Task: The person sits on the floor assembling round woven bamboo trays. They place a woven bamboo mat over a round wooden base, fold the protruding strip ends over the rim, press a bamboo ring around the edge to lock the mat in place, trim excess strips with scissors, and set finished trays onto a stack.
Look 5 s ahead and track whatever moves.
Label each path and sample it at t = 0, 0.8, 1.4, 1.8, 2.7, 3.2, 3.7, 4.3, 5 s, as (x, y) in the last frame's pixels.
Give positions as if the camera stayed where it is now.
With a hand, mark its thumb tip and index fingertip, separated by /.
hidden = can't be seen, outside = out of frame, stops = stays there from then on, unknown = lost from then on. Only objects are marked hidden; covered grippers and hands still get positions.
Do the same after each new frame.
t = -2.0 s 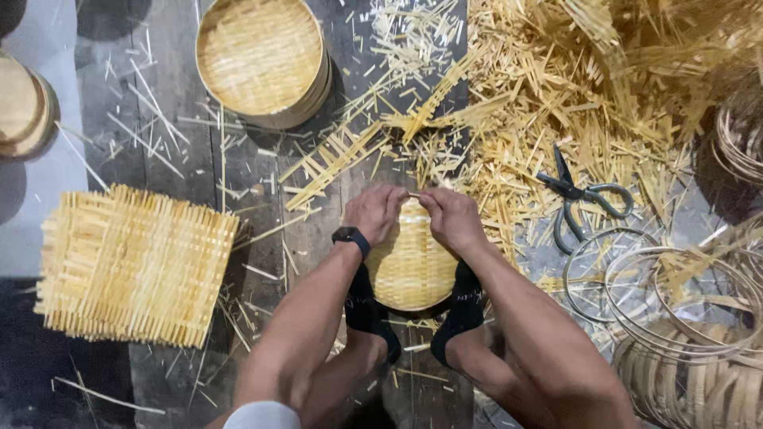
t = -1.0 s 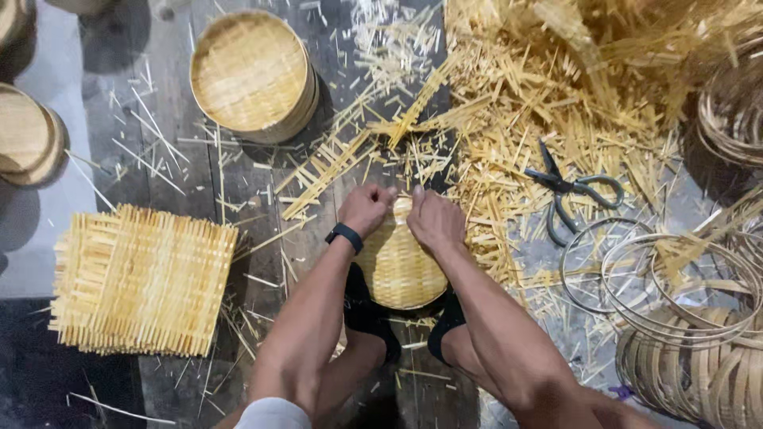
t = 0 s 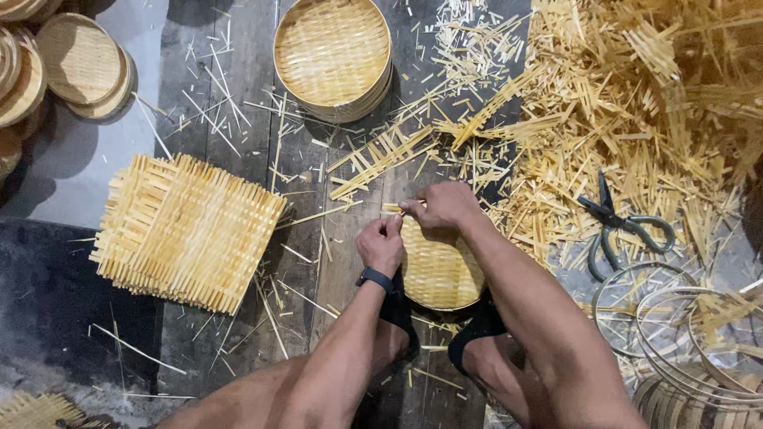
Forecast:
round woven bamboo tray: (439, 260) (446, 255) (458, 247) (433, 243) (442, 254) (444, 255) (442, 253) (454, 265) (453, 268)
round wooden base with handle: hidden hidden hidden (434, 241) (446, 255) (448, 254) (447, 252) (459, 265) (461, 271)
large metal scissors: (616, 223) (616, 223) (616, 223) (617, 221) (594, 280) (545, 297) (541, 294) (516, 255) (509, 247)
left hand: (397, 217)/(393, 225) (391, 227)/(391, 240) (466, 220)/(458, 196) (415, 289)/(420, 266) (462, 291)/(457, 225) (463, 284)/(455, 228) (454, 273)/(463, 231) (453, 290)/(477, 248) (480, 292)/(473, 242)
right hand: (405, 207)/(422, 209) (392, 215)/(407, 221) (672, 301)/(688, 301) (587, 257)/(629, 226) (560, 291)/(560, 291) (511, 297)/(512, 300) (519, 298)/(542, 292) (527, 272)/(542, 267) (521, 267)/(547, 254)

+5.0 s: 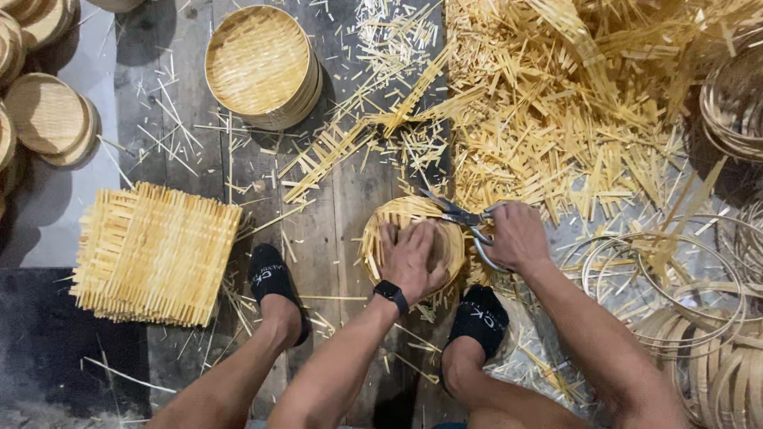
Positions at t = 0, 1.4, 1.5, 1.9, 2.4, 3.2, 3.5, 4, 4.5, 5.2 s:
large metal scissors: (467, 219) (475, 230) (490, 236) (487, 231) (476, 217) (468, 216) (474, 216) (464, 216) (463, 211) (539, 279)
curved woven bamboo trimming: hidden (450, 220) (462, 223) (476, 219) (474, 196) (460, 166) stops
left hand: (442, 266)/(427, 218) (432, 276)/(411, 216) (429, 279)/(416, 218) (434, 268)/(398, 213) (428, 271)/(407, 211) (442, 272)/(422, 223) (432, 278)/(426, 226) (414, 288)/(435, 245) (427, 275)/(418, 219) (412, 284)/(419, 226)
right hand: (486, 238)/(509, 221) (491, 248)/(512, 239) (496, 242)/(511, 232) (492, 241)/(503, 219) (484, 234)/(503, 212) (483, 232)/(503, 209) (488, 225)/(503, 214) (484, 225)/(504, 212) (481, 229)/(499, 213) (547, 276)/(554, 273)

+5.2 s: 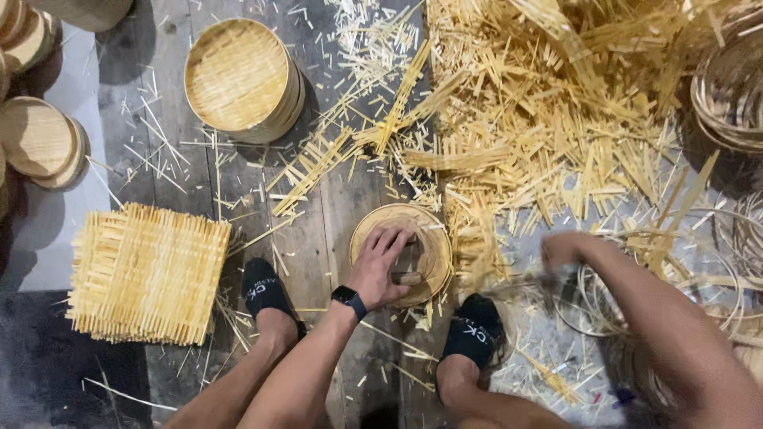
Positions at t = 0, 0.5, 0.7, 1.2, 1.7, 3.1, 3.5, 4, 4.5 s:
round woven bamboo tray: (401, 254) (400, 253) (400, 253) (400, 253) (418, 265) stops
round wooden base with handle: (403, 254) (398, 253) (398, 253) (398, 253) (415, 268) hidden hidden hidden hidden
large metal scissors: (534, 279) (534, 197) (524, 239) (514, 222) (514, 231) stops
ladder-like woven bamboo offcut: (310, 170) (310, 170) (329, 145) hidden hidden hidden hidden hidden hidden
left hand: (405, 290)/(409, 231) (355, 195)/(308, 177) (344, 144)/(301, 147) (404, 177)/(395, 175) (420, 220)/(413, 212) (387, 208)/(386, 225) (358, 226)/(369, 233) (381, 208)/(386, 232) (391, 224)/(383, 212)
right hand: (543, 275)/(551, 271) (521, 190)/(536, 188) (513, 256)/(537, 256) (495, 253)/(505, 240) (451, 243)/(457, 237) (422, 201)/(430, 220) (464, 226)/(462, 241) (406, 203)/(424, 220) (422, 246)/(437, 207)

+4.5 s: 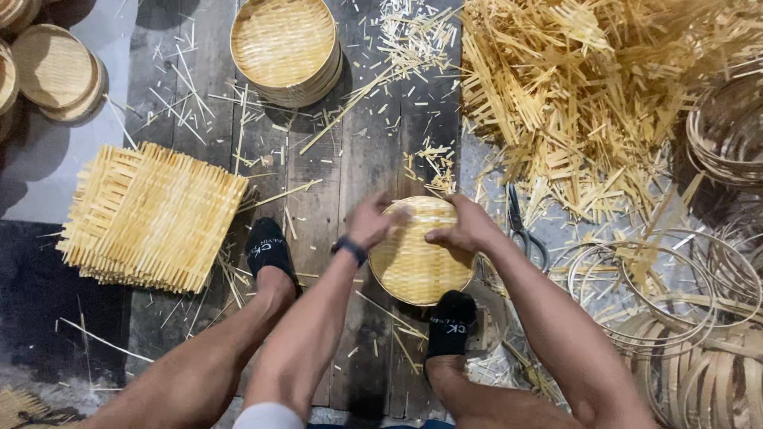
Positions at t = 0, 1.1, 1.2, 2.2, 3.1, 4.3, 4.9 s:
round woven bamboo tray: (422, 250) (422, 248) (422, 250) (395, 232) (339, 226) (402, 217) (330, 64)
round wooden base with handle: hidden hidden hidden (409, 218) (438, 212) hidden (390, 209)
left hand: (402, 212)/(393, 201) (414, 226)/(397, 200) (416, 229)/(399, 205) (356, 200)/(359, 188) (288, 191)/(299, 201) (404, 198)/(389, 184) (322, 140)/(333, 122)
right hand: (430, 235)/(447, 202) (431, 235)/(450, 199) (428, 237)/(442, 202) (416, 274)/(423, 252) (480, 231)/(457, 213) (475, 252)/(461, 249) (465, 270)/(456, 267)

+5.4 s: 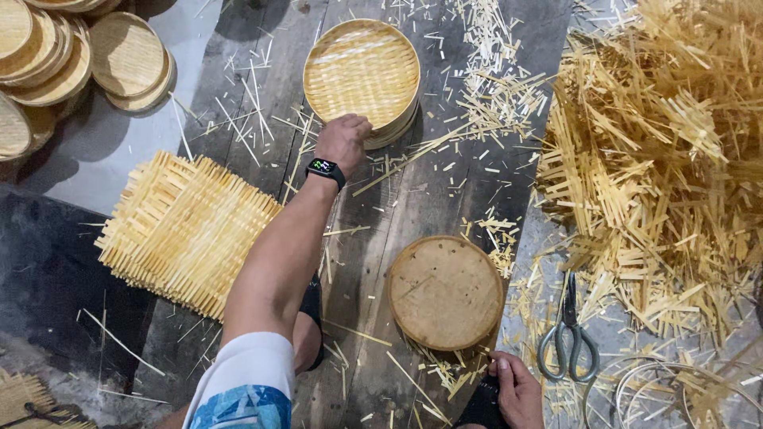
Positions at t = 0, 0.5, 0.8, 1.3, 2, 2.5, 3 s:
round woven bamboo tray: (361, 75) (370, 78) (376, 83) (375, 85) (362, 72) stops
square woven bamboo mat: (203, 238) (203, 238) (203, 238) (203, 238) (216, 225) (214, 220) (240, 140)
left hand: (359, 134)/(369, 128) (302, 76)/(308, 84) (310, 76)/(328, 91) (310, 81)/(327, 100) (264, 250)/(239, 237) (259, 270)/(228, 248) (268, 241)/(270, 216)
right hand: (500, 359)/(492, 351) (500, 168)/(510, 152) (436, 64)/(426, 87) (432, 62)/(420, 78) (597, 379)/(596, 380) (506, 373)/(493, 372) (514, 336)/(493, 332)

